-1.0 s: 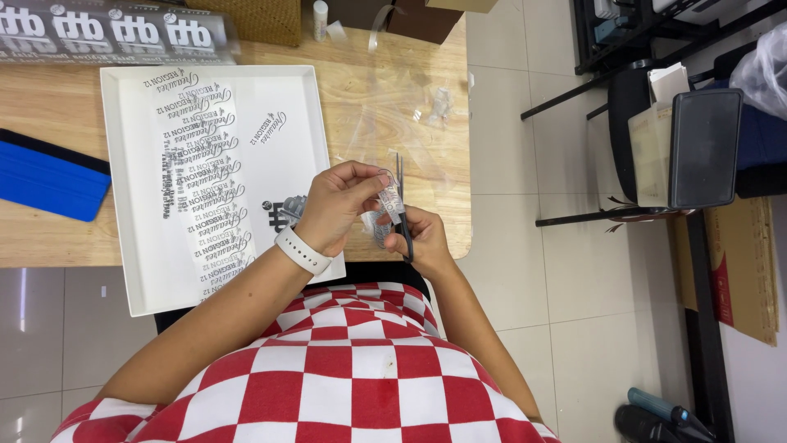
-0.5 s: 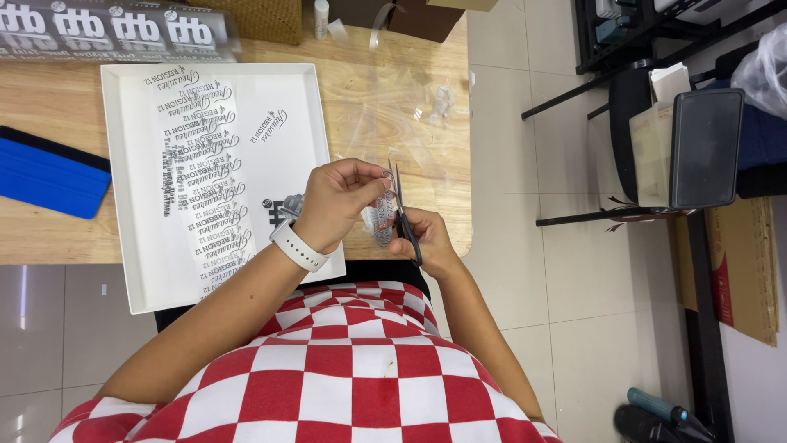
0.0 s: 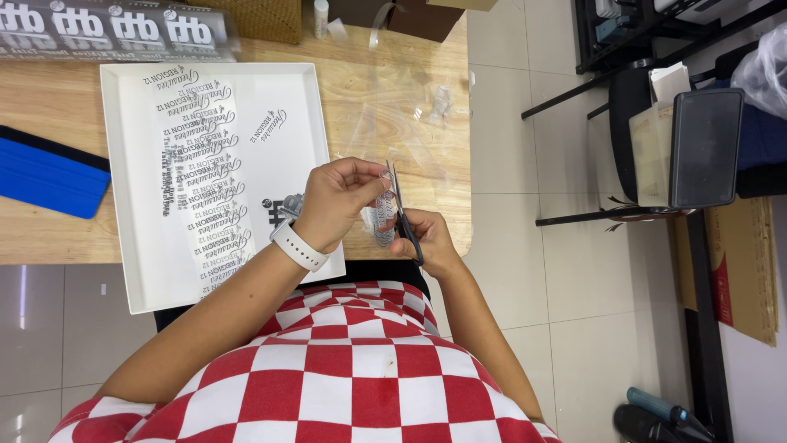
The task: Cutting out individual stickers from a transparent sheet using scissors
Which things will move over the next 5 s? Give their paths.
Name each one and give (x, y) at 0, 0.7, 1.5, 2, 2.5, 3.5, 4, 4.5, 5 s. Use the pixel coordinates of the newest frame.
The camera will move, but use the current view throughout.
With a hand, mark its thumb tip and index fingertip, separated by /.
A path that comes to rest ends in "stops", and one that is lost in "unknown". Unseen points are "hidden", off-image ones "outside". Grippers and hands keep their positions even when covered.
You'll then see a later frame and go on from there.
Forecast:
black-handled scissors: (401, 212) (400, 210) (399, 214) (403, 215) (404, 210) (404, 209) (430, 195) (436, 195) (440, 193)
clear sticker with black lettering: (386, 197) (385, 191) (374, 185) (369, 176) (377, 183) (373, 174) (266, 125) stops
left hand: (389, 185)/(386, 171) (385, 182)/(385, 166) (380, 174)/(380, 161) (380, 180)/(378, 160) (389, 191)/(388, 167) (378, 184)/(373, 161) (262, 131)/(259, 124) (244, 139)/(237, 123) (376, 245)/(379, 192)
right hand: (386, 245)/(388, 227) (381, 242)/(385, 228) (381, 249)/(385, 231) (387, 250)/(387, 230) (387, 244)/(387, 226) (386, 235)/(389, 224) (410, 206)/(410, 208) (419, 205)/(415, 205) (419, 202)/(416, 201)

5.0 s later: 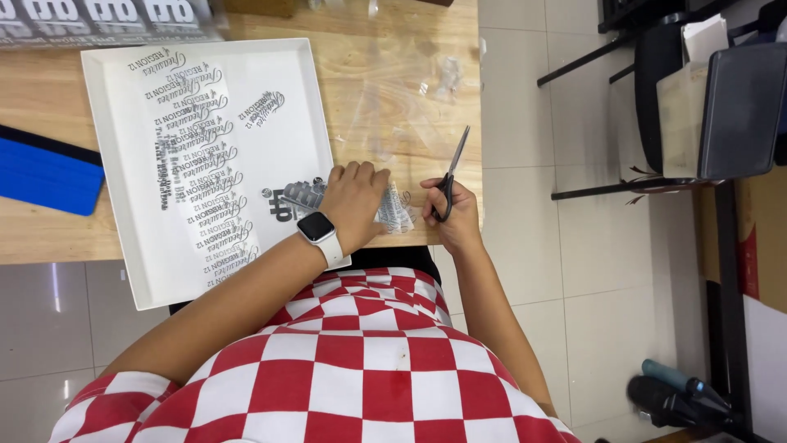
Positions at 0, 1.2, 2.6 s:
black-handled scissors: (450, 175) (438, 180) (414, 208)
clear sticker with black lettering: hidden (373, 161) (387, 191)
left hand: (383, 231)/(385, 176) (370, 160)/(375, 154) (388, 188)/(395, 188)
right hand: (428, 185)/(424, 183) (414, 196)/(413, 191) (405, 242)/(400, 227)

